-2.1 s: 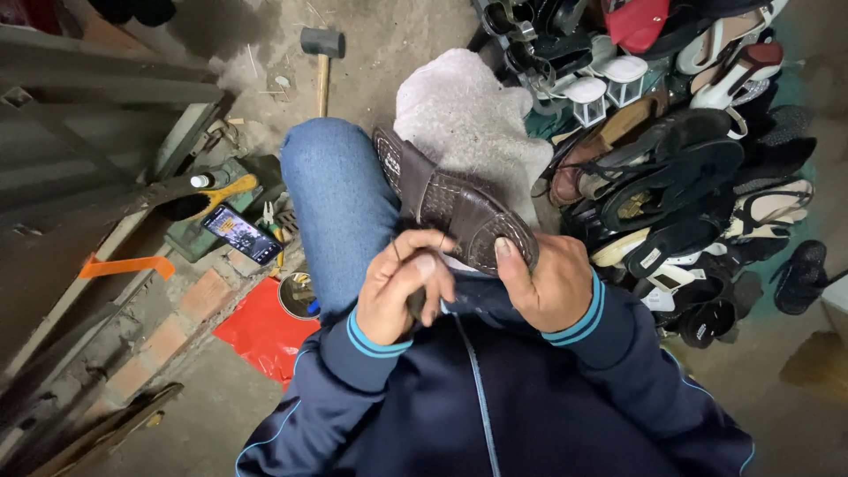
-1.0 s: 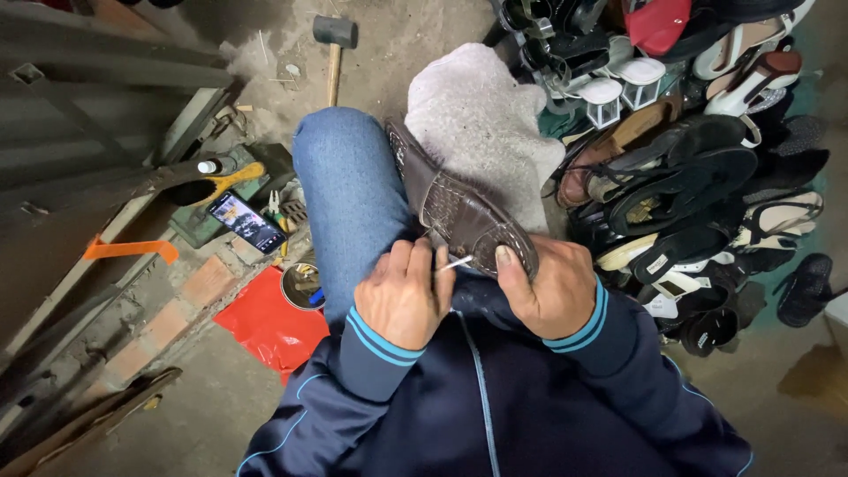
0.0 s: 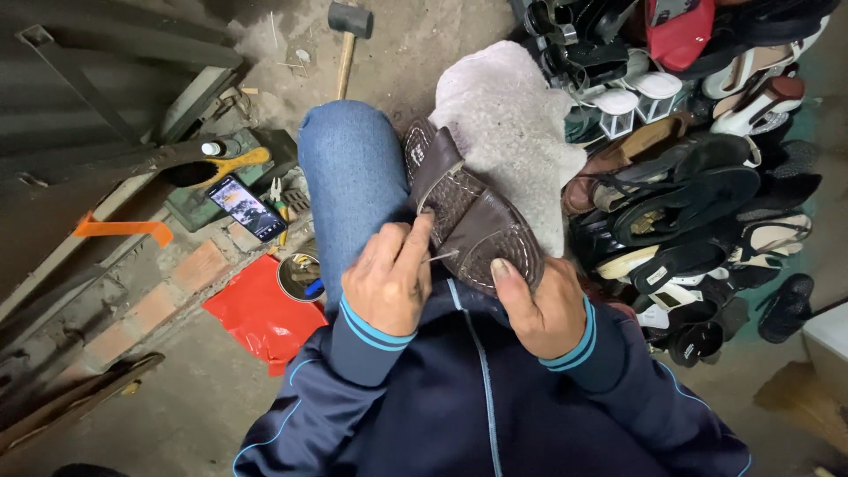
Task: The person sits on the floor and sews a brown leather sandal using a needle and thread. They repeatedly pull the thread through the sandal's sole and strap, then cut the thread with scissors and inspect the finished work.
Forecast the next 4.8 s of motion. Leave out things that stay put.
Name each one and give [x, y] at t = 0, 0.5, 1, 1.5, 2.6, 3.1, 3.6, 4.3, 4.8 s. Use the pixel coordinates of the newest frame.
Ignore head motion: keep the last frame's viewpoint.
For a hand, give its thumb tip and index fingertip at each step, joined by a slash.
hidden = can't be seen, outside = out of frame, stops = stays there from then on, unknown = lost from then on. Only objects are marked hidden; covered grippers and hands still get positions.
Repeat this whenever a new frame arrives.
brown leather sandal: [469, 209] [461, 215] [462, 216] [473, 214] [494, 202] [493, 199] [489, 197] [497, 189] [495, 190]
stitching awl with dark handle: [432, 258] [432, 258] [415, 253] [420, 245] [434, 232] [444, 236] [455, 234] hidden hidden
left hand: [411, 237]/[428, 215] [412, 239]/[423, 233] [421, 231]/[434, 208] [455, 216]/[456, 214] [466, 221]/[469, 222] [476, 219]/[479, 214] [470, 214]/[474, 222] [438, 277]/[445, 235] [464, 258]/[479, 227]
right hand: [500, 247]/[506, 292] [488, 265]/[499, 307] [492, 269]/[497, 308] [512, 276]/[513, 298] [633, 202]/[648, 232] [596, 258]/[551, 194] [574, 263]/[547, 243] [564, 219]/[542, 217] [562, 225]/[541, 222]

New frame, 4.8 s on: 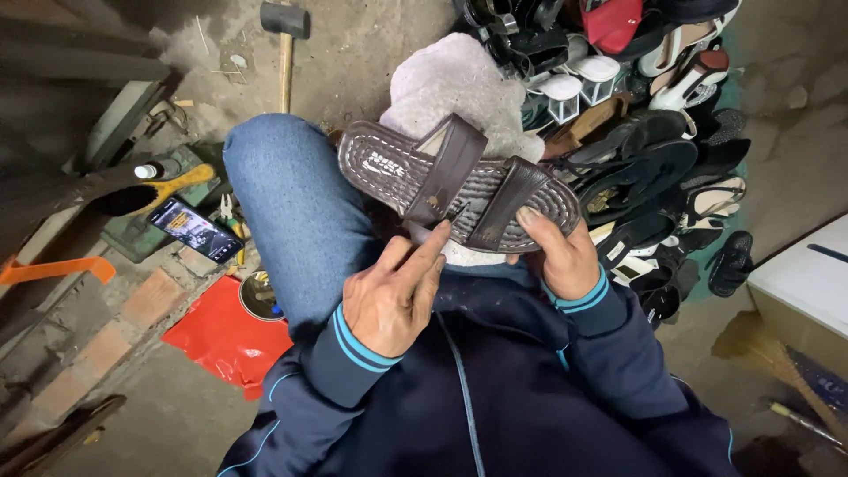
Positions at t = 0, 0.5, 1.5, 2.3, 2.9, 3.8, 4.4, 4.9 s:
brown leather sandal: [458, 188] [463, 189] [430, 191] [397, 224] [395, 222] [399, 234] [451, 199] [458, 196]
stitching awl with dark handle: hidden [441, 252] [429, 239] hidden hidden [339, 295] [352, 281] [445, 245]
left hand: [435, 262]/[446, 228] [432, 261]/[446, 233] [420, 246]/[438, 224] [375, 255]/[380, 260] [390, 262]/[374, 259] [367, 296]/[343, 324] [372, 272]/[375, 294] [429, 231]/[436, 223]
right hand: [527, 215]/[507, 214] [514, 215]/[510, 220] [474, 259]/[471, 233] [471, 268]/[466, 273] [443, 239]/[421, 210] [487, 294]/[454, 311] [518, 221]/[502, 217] [521, 217]/[528, 251]

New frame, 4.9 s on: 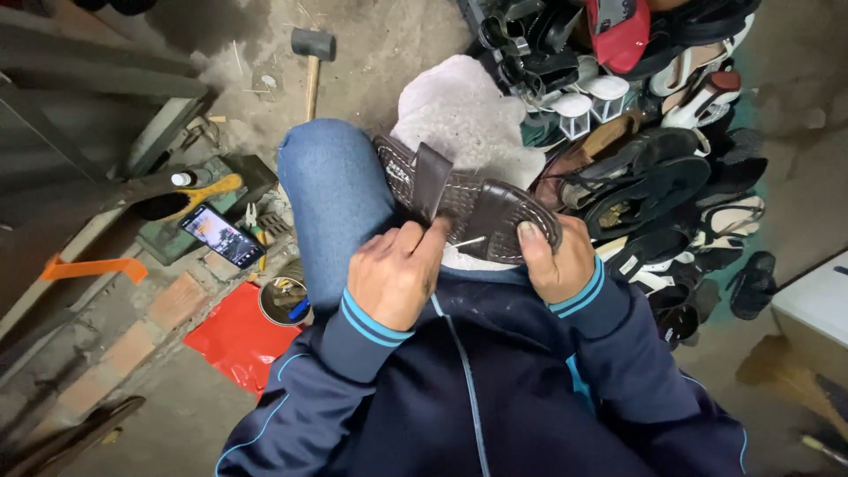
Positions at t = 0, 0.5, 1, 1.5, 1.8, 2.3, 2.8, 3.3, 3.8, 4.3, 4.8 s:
stitching awl with dark handle: [453, 246] [444, 245] [456, 270] [432, 251] [436, 246] [437, 249] [435, 249] [442, 247] [436, 246] [387, 273] [340, 298]
left hand: [438, 232]/[444, 226] [443, 236]/[428, 259] [443, 248]/[446, 223] [448, 225]/[451, 214] [449, 224]/[453, 224] [456, 223]/[459, 227] [450, 231]/[453, 220] [450, 221]/[456, 227] [442, 222]/[458, 217] [448, 218]/[463, 212] [319, 256]/[365, 244]
right hand: [527, 222]/[536, 256] [529, 212]/[542, 258] [530, 215]/[538, 256] [535, 213]/[540, 257] [536, 213]/[538, 255] [594, 210]/[594, 219] [561, 266]/[527, 188] [528, 229]/[527, 258] [550, 197]/[525, 201] [544, 188]/[521, 195] [572, 187]/[551, 213]

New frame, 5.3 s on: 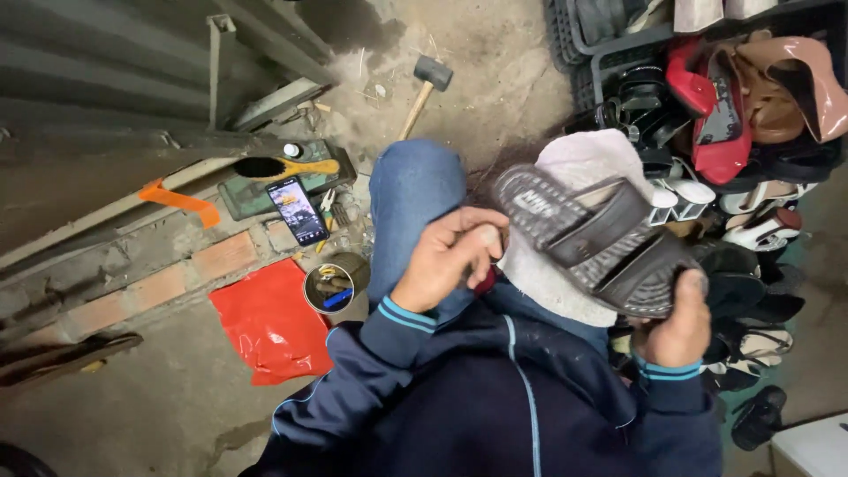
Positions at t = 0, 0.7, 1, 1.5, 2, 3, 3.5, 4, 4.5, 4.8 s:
brown leather sandal: [596, 241] [616, 234] [628, 229] [623, 236] [597, 244] [657, 230] [635, 273] [553, 222] [511, 169] [532, 178]
stitching awl with dark handle: [474, 265] [306, 303] [328, 308] hidden hidden [612, 319] [536, 296] [483, 280] [436, 247] [466, 262]
left hand: [490, 233]/[504, 224] [316, 297]/[319, 303] [340, 304]/[336, 302] [340, 288]/[340, 285] [442, 221]/[445, 209] [649, 334]/[653, 267] [551, 269]/[544, 277] [483, 246]/[501, 232] [408, 210]/[440, 223] [456, 235]/[464, 273]
right hand: [636, 308]/[697, 273] [677, 267]/[668, 251] [683, 272]/[657, 290] [689, 272]/[663, 298] [670, 290]/[643, 305] [673, 311]/[663, 300] [637, 318]/[609, 304] [643, 306]/[643, 306] [676, 295]/[674, 295] [661, 295]/[654, 284]

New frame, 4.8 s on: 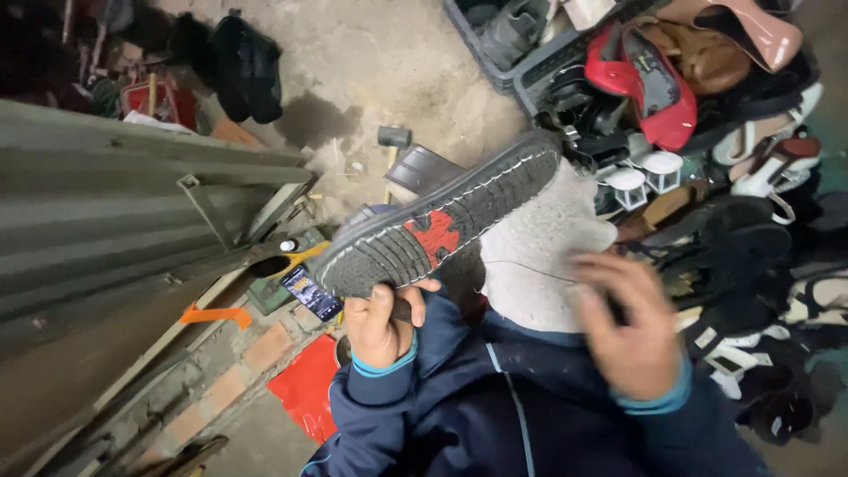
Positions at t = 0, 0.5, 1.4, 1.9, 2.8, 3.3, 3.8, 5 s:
brown leather sandal: [437, 219] [449, 259] [628, 298] [619, 260] [666, 258] [654, 258] [558, 219] [579, 246]
stitching awl with dark handle: [400, 309] [430, 318] [499, 340] [428, 280] hidden hidden hidden hidden
small red lighter: hidden hidden hidden hidden hidden hidden [375, 235] [553, 298]
dark sewing thread: [533, 269] [595, 276] hidden hidden hidden hidden hidden [573, 307]
left hand: [381, 289]/[404, 319] [418, 325]/[420, 311] [530, 348]/[558, 308] [447, 275]/[444, 245] [416, 256]/[410, 251] [413, 237]/[407, 245] [383, 239]/[377, 239] [568, 310]/[571, 282]
right hand: [580, 290]/[575, 280] [484, 299]/[476, 295] [665, 317]/[660, 327] [657, 269]/[665, 274] [690, 249]/[706, 241] [683, 247]/[680, 263] [579, 216]/[573, 225] [609, 266]/[613, 251]

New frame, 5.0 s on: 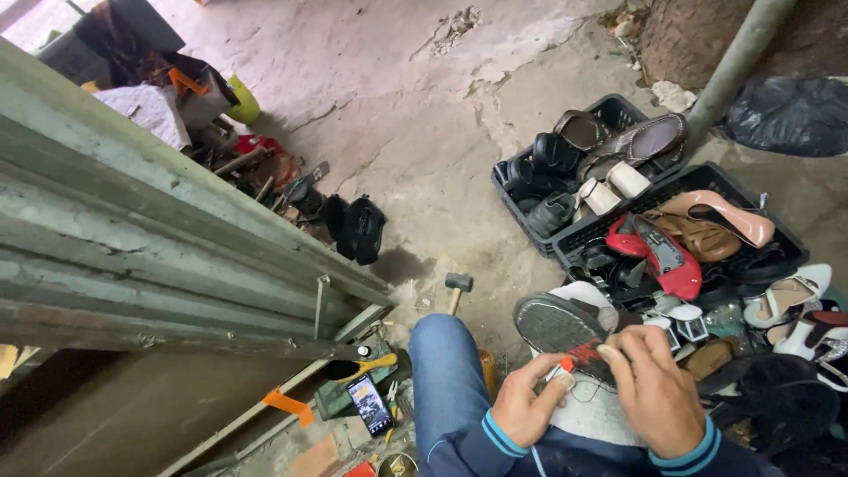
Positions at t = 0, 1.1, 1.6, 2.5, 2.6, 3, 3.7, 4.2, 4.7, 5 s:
brown leather sandal: [583, 338] [547, 359] [544, 357] [542, 359] [544, 357] [544, 356] [551, 339] [551, 336] [541, 339] [537, 334]
stitching awl with dark handle: hidden hidden hidden hidden hidden hidden hidden [461, 369] [475, 386] hidden
small red lighter: [560, 368] [506, 384] [514, 388] [519, 386] [517, 385] [508, 381] [500, 374] [468, 355] [458, 347] [456, 373]
dark sewing thread: [583, 390] hidden hidden hidden hidden hidden hidden [571, 371] [605, 388] [586, 382]
left hand: [570, 373]/[576, 361] [507, 368]/[522, 388] [511, 374]/[521, 402] [516, 373]/[528, 403] [512, 372]/[530, 392] [505, 368]/[526, 382] [489, 354]/[520, 374] [488, 357]/[480, 370] [476, 351]/[470, 360] [487, 373]/[472, 349]
right hand: [606, 354]/[611, 345] [531, 376]/[536, 377] [531, 373]/[534, 375] [530, 377]/[532, 379] [531, 375]/[533, 377] [530, 376]/[533, 378] [541, 368]/[544, 369] [574, 349]/[570, 347] [653, 381]/[644, 379] [602, 396]/[585, 387]

